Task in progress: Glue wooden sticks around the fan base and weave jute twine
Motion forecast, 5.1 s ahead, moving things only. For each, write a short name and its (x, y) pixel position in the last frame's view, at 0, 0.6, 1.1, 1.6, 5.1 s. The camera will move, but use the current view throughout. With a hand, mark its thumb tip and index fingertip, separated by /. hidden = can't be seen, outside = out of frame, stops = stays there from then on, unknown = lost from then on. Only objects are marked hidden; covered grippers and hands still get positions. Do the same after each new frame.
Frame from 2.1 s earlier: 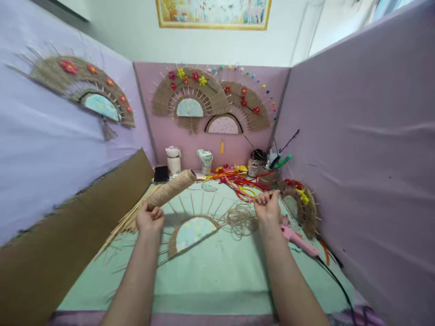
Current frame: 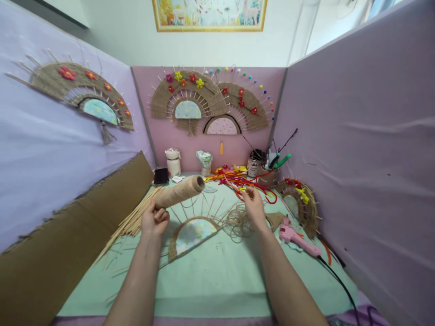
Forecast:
jute twine spool: (179, 192) (208, 225) (182, 199) (184, 165) (188, 160)
loose length of jute twine: (237, 222) (251, 217) (239, 220) (241, 220) (245, 210)
left hand: (156, 200)/(153, 204) (182, 198)/(181, 205) (156, 196)/(155, 202) (170, 149)/(172, 156) (192, 185)/(192, 179)
right hand: (245, 190)/(247, 188) (219, 204)/(221, 215) (266, 184)/(263, 196) (272, 185)/(266, 195) (225, 212)/(223, 213)

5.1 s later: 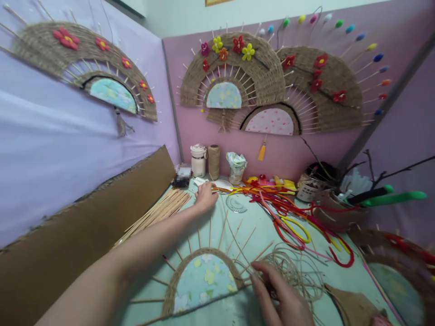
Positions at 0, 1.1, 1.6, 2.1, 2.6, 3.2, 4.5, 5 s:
semicircular fan base with sticks: (203, 282) (202, 279) (199, 252) (117, 215) (181, 205) (183, 214) (175, 211) (177, 210)
loose length of jute twine: (294, 274) (298, 293) (298, 293) (284, 302) (285, 302) (276, 281) (325, 227) (309, 252)
left hand: (215, 194)/(216, 187) outside/(207, 312) (204, 259)/(204, 248) (131, 237)/(124, 217) (180, 213)/(183, 206) (181, 222)/(183, 214) (170, 218)/(172, 209) (171, 218)/(176, 204)
right hand: (258, 277)/(254, 266) (229, 284)/(224, 268) (228, 286)/(231, 255) (260, 265)/(267, 254) (306, 287)/(302, 266) (292, 266)/(287, 266) (384, 97)/(375, 123) unknown

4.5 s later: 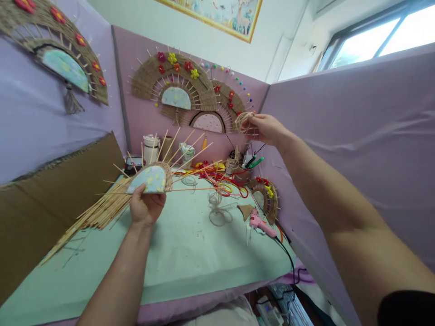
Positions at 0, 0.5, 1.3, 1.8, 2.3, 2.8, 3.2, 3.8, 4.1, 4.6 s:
semicircular fan base with sticks: (150, 179) (150, 179) (152, 180) (154, 181) (156, 181) (156, 181) (156, 180) (161, 184) stops
loose length of jute twine: (232, 168) (229, 187) (225, 203) (225, 206) (223, 208) (237, 179) (235, 174) (221, 187) (221, 192) (224, 193)
left hand: (146, 184)/(148, 177) (147, 185)/(149, 174) (147, 183)/(152, 175) (150, 184)/(156, 176) (152, 184)/(157, 176) (151, 185)/(156, 176) (153, 185)/(164, 174) (159, 186)/(171, 181) (156, 186)/(170, 181) (155, 186)/(168, 180)
right hand: (242, 118)/(242, 126) (287, 60)/(276, 69) (231, 179)/(231, 175) (232, 188)/(232, 188) (228, 217)/(226, 214) (253, 128)/(257, 129) (253, 104)/(259, 105) (225, 118)/(232, 119) (230, 117)/(233, 117) (233, 118)/(238, 119)

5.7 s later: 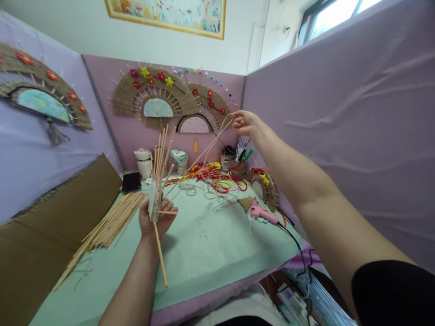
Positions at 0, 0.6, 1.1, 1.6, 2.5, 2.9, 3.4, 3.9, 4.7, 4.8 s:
semicircular fan base with sticks: (154, 199) (149, 200) (143, 200) (148, 199) (171, 194) (174, 195) (188, 178) (194, 187) (183, 192) (177, 193)
loose length of jute twine: (214, 177) (222, 183) (213, 191) (200, 203) (216, 198) (214, 197) (220, 199) (211, 209) (219, 203) (219, 203)
left hand: (151, 198)/(160, 195) (146, 199)/(157, 194) (137, 199)/(149, 192) (144, 196)/(153, 193) (172, 197)/(176, 198) (175, 197)/(177, 195) (191, 183)/(197, 183) (192, 192)/(192, 196) (203, 195)/(208, 193) (197, 192)/(201, 189)
right hand: (233, 116)/(235, 111) (262, 95)/(265, 97) unknown

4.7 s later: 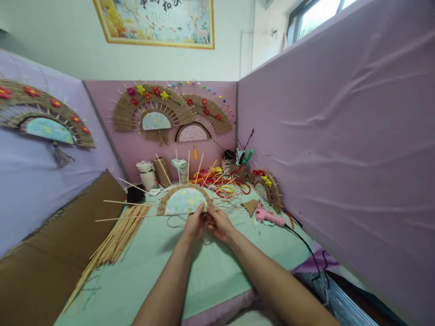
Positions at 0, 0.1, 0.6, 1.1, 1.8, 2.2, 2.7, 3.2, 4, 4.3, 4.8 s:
semicircular fan base with sticks: (185, 201) (179, 203) (178, 202) (176, 202) (176, 203) (173, 205) stops
pink hot glue gun: (268, 216) (268, 216) (268, 216) (267, 214) (269, 196) (239, 215) (235, 218) stops
left hand: (206, 202)/(210, 200) (199, 201)/(203, 197) (197, 202)/(202, 199) (197, 202)/(203, 200) (197, 202)/(202, 200) (197, 202)/(196, 199) (196, 203)/(193, 199) (197, 204)/(197, 203) stops
right hand: (208, 206)/(210, 213) (207, 210)/(207, 215) (222, 228)/(220, 218) (269, 215)/(270, 212) (271, 199)/(268, 197) (245, 217)/(237, 222) (241, 227)/(234, 231) stops

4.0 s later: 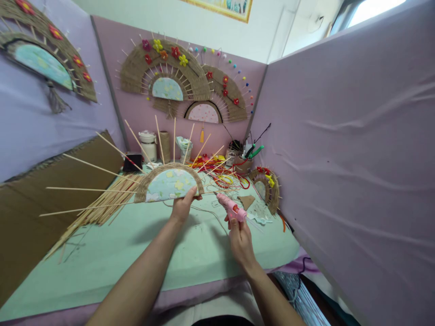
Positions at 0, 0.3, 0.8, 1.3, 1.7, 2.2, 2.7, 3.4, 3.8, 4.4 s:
semicircular fan base with sticks: (170, 184) (170, 184) (170, 184) (169, 183) (168, 183) (177, 172) (183, 175) (182, 177) (184, 176) (158, 177)
pink hot glue gun: (232, 209) (232, 209) (233, 209) (231, 209) (236, 211) (244, 204) (249, 201) (249, 202) (249, 200) (256, 210)
left hand: (196, 187)/(195, 185) (196, 187)/(195, 185) (196, 187)/(195, 186) (195, 186)/(194, 187) (191, 182)/(189, 183) (196, 169)/(195, 173) (199, 170)/(201, 174) (199, 173)/(200, 176) (201, 174)/(200, 179) (183, 180)/(179, 179)
right hand: (234, 217)/(225, 217) (234, 217)/(225, 219) (234, 217)/(225, 220) (233, 218)/(224, 220) (239, 218)/(226, 221) (246, 214)/(227, 211) (250, 211)/(230, 208) (251, 212)/(231, 211) (252, 210)/(232, 208) (259, 214)/(258, 210)

